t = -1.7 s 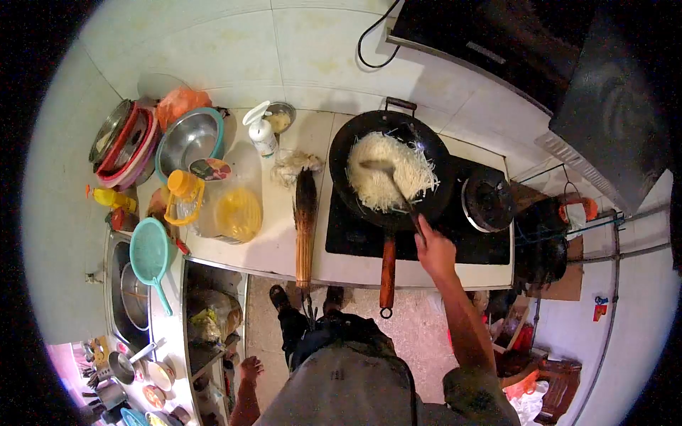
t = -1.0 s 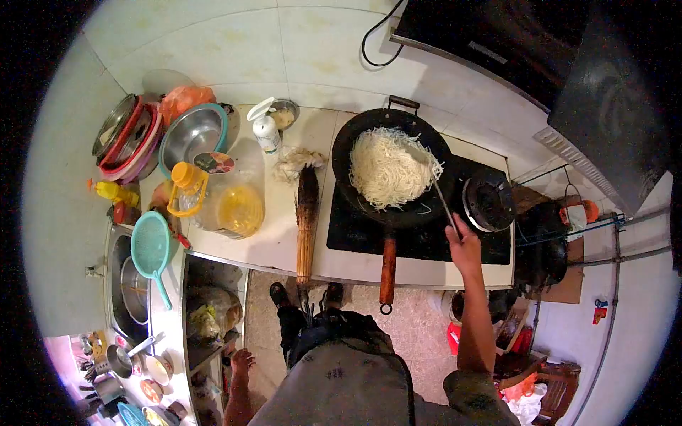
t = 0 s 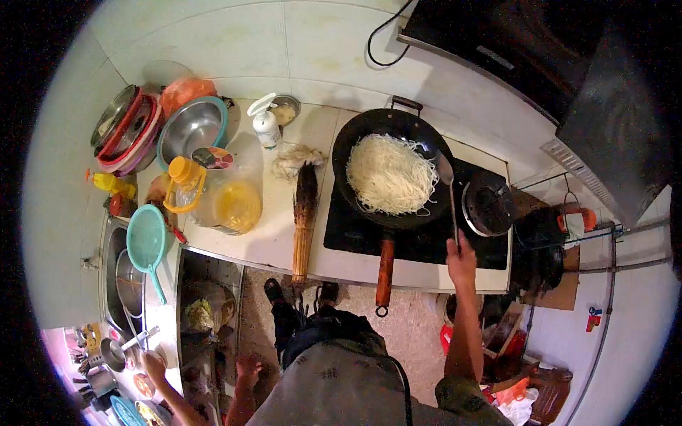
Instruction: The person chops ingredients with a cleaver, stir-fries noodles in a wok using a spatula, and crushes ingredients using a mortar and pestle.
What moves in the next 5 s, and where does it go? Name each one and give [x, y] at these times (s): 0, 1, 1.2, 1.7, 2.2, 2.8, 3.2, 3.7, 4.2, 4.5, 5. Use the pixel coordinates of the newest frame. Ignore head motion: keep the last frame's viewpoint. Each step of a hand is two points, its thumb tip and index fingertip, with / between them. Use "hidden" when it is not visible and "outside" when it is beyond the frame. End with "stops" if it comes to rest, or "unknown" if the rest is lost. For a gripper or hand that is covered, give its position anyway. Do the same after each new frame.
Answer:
metal spatula with dark handle: [452, 200] [412, 176] [394, 184] [447, 216] [432, 226] [423, 212] [423, 216] [427, 201] [420, 209] hidden hidden
left hand: [245, 354]/[251, 356] [254, 351]/[260, 353] [248, 345]/[256, 346] [253, 347]/[259, 347] [251, 352]/[257, 354] [250, 349]/[254, 350] [251, 351]/[255, 351] [254, 365]/[257, 364] [240, 375]/[243, 373] [219, 376]/[222, 374] [220, 402]/[223, 401]
right hand: [450, 242]/[460, 230] [412, 196]/[420, 182] [417, 217]/[418, 196] [485, 244]/[482, 224] [464, 247]/[464, 233] [446, 251]/[449, 233] [445, 252]/[447, 234] [444, 230]/[449, 214] [430, 236]/[440, 225] [382, 259]/[400, 242] [128, 291]/[131, 280]

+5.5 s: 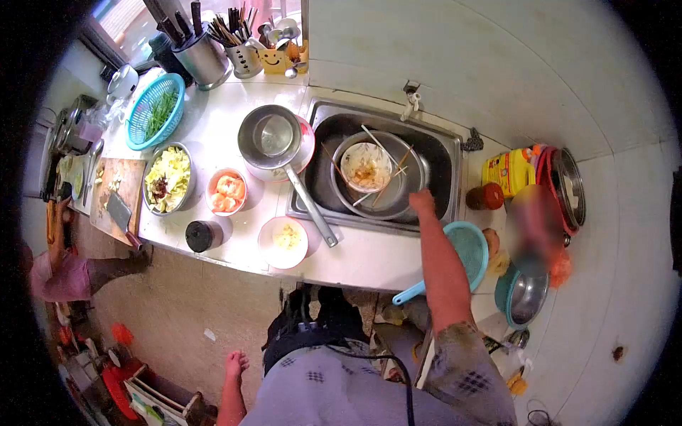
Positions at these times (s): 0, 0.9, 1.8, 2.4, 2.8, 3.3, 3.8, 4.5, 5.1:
glass spice jar: [212, 234] [212, 234] [212, 234] [212, 234] [212, 234] [212, 234] [212, 234] [212, 233] [148, 255]
black jar lid: [199, 236] [199, 236] [199, 236] [199, 236] [199, 236] [199, 236] [199, 236] [201, 235] [131, 260]
left hand: [239, 351]/[241, 352] [249, 352]/[252, 353] [238, 339]/[241, 339] [254, 357]/[256, 356] [248, 365]/[250, 364] [196, 325]/[198, 327] [193, 294]/[182, 280] [208, 252]/[200, 222] [140, 272]/[124, 236]
right hand: [414, 191]/[418, 191] [410, 141]/[416, 143] [409, 193]/[408, 197] [408, 181]/[429, 182] [397, 193]/[418, 187] [358, 303]/[380, 298] [322, 378]/[319, 382] [316, 403]/[314, 401] [310, 375]/[301, 379]

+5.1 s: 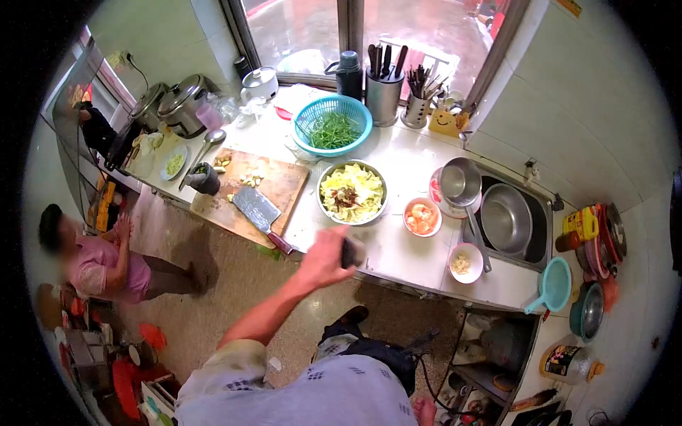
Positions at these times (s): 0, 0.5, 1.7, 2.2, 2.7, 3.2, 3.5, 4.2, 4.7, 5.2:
glass spice jar: [356, 253] [345, 253] [236, 343] [185, 290] [160, 236] [157, 192] [149, 184] [147, 175] [154, 185] [156, 190]
black jar lid: [345, 252] [338, 245] [207, 345] [140, 282] [146, 229] [150, 189] [146, 175] [146, 166] [143, 158] [156, 151]
left hand: [352, 267]/[345, 224] [341, 262]/[346, 224] [221, 356]/[202, 323] [129, 270]/[143, 262] [140, 218]/[152, 215] [150, 178]/[159, 178] [150, 165]/[156, 168] [152, 157]/[155, 160] [146, 149]/[152, 151] [154, 144]/[161, 144]
right hand: [428, 396]/[419, 401] [415, 411]/[408, 413] [229, 357]/[217, 330] [169, 308]/[171, 273] [150, 248]/[145, 213] [145, 202]/[147, 173] [139, 190]/[144, 162] [135, 181]/[144, 155] [139, 187]/[155, 168] [143, 192]/[156, 172]

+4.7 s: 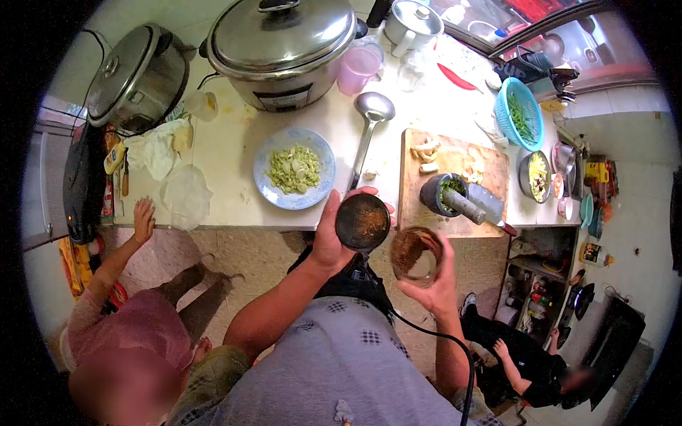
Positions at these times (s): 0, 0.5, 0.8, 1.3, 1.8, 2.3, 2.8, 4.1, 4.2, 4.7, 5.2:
glass spice jar: [417, 257] [387, 256] [396, 257] [406, 265] [416, 274] [495, 355] [533, 368] [580, 183] [573, 171] [596, 178] [596, 272]
black jar lid: [362, 222] [279, 168] [292, 161] [276, 159] [322, 185] [516, 363] [539, 368] [583, 177] [576, 164] [600, 174] [597, 269]
left hand: [332, 189]/[375, 193] [263, 155]/[279, 146] [299, 162]/[299, 148] [283, 163]/[283, 147] [285, 163]/[330, 156] [506, 375]/[523, 361] [536, 374]/[546, 362] [582, 185]/[585, 168] [575, 172]/[578, 156] [597, 181]/[601, 168] [595, 276]/[602, 265]
right hand: [397, 285]/[438, 232] [377, 281]/[408, 232] [385, 280]/[417, 234] unknown

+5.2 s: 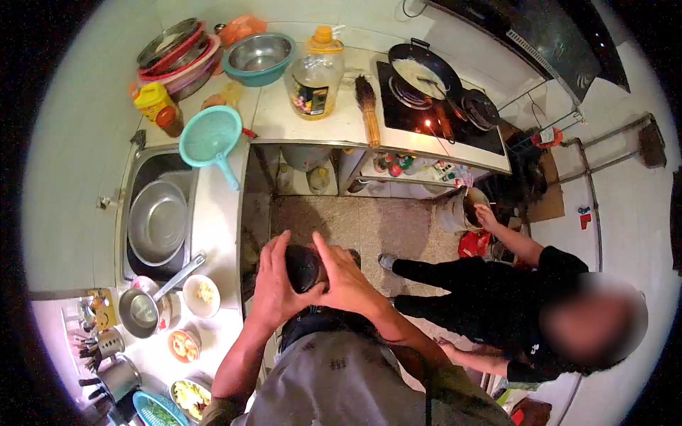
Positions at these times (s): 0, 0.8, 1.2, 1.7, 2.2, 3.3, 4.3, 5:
metal spatula with dark handle: [440, 92] [440, 92] [440, 92] [440, 92] [442, 90] [443, 79] [455, 86] [448, 75]
glass spice jar: [309, 273] [380, 182] hidden hidden hidden hidden hidden hidden
black jar lid: [299, 268] [379, 178] hidden hidden hidden hidden hidden hidden
left hand: [320, 286]/[287, 233] [330, 268]/[308, 258] [323, 289]/[306, 286] [299, 304]/[303, 304] [327, 278]/[318, 277] [355, 260]/[354, 262] [374, 252]/[371, 257] [380, 288]/[380, 288]
right hand: [311, 296]/[317, 234] [372, 186]/[385, 176] [365, 167]/[369, 164] [420, 196]/[422, 196] [457, 110]/[462, 100] [463, 83]/[458, 84] [480, 98]/[476, 93] [467, 79]/[462, 80]

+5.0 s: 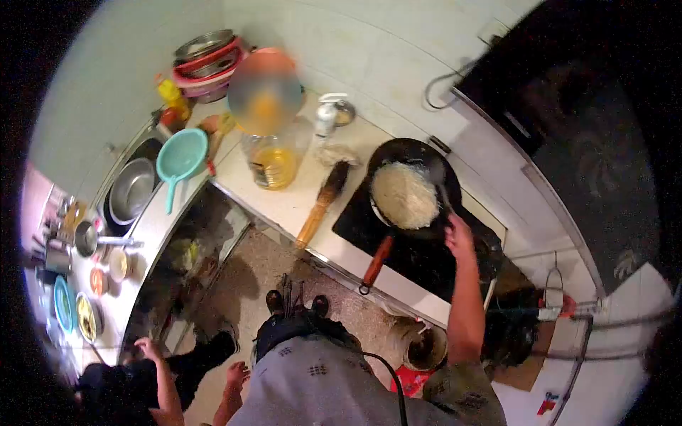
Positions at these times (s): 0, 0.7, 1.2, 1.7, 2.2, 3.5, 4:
metal spatula with dark handle: [442, 199] [445, 202] [418, 210] [437, 230] [431, 220] [429, 227] [410, 239]
left hand: [241, 362]/[243, 362] [228, 344]/[230, 344] [231, 347]/[233, 348] [229, 343]/[231, 344] [230, 347]/[232, 347] [232, 349]/[236, 350] [231, 340]/[233, 340]
right hand: [450, 217]/[447, 215] [444, 221]/[452, 210] [433, 240]/[437, 227] [456, 258]/[461, 247] [442, 233]/[437, 238] [441, 238]/[429, 241] [421, 277]/[428, 265]

